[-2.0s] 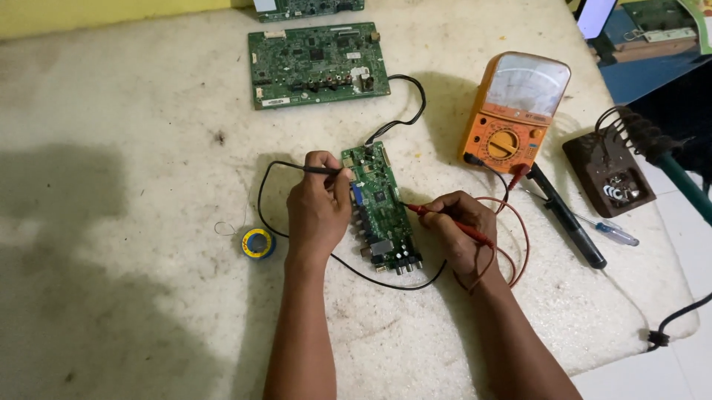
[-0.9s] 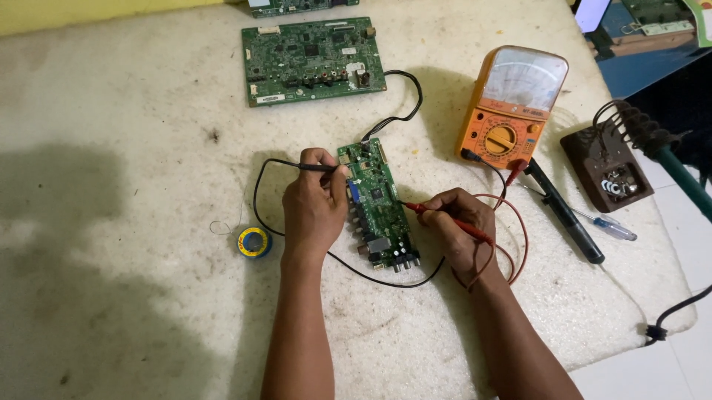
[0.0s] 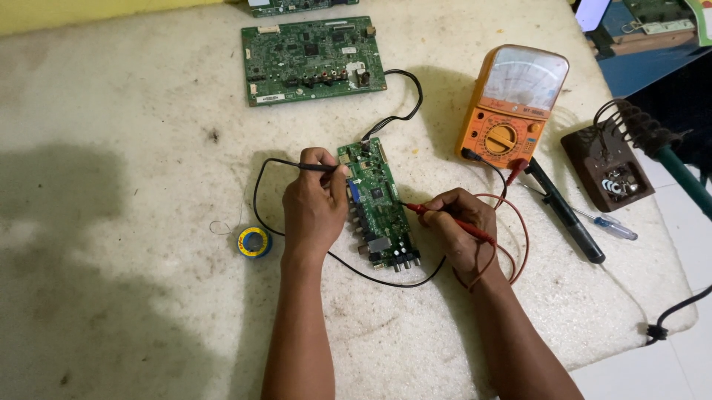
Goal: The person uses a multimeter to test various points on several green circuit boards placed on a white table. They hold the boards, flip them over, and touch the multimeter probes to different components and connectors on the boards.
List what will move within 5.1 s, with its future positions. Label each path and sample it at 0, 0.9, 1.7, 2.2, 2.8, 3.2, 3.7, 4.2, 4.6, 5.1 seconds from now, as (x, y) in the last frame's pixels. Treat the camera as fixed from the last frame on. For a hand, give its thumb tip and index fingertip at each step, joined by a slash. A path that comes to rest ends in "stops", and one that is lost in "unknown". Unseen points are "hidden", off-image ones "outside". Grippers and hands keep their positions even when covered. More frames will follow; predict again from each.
red multimeter probe: (449, 220) (427, 223) (421, 220) (421, 220) (429, 225) (447, 229) (386, 243) (453, 206) (435, 226) (393, 241)
right hand: (425, 214)/(426, 208) (405, 213)/(409, 200) (402, 207)/(405, 196) (403, 208)/(405, 197) (405, 209)/(409, 198) (419, 211)/(416, 190) (376, 246)/(371, 228) (437, 197)/(439, 177) (414, 222)/(410, 208) (390, 240)/(384, 233)

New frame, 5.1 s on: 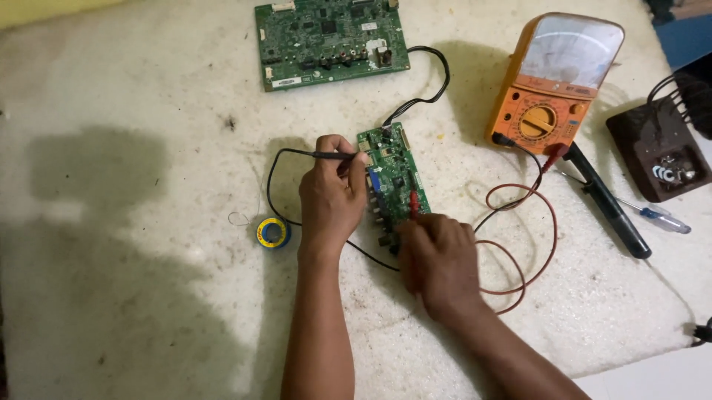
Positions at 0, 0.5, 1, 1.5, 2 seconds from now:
right hand: (411, 232)/(405, 225) (398, 226)/(395, 223) stops

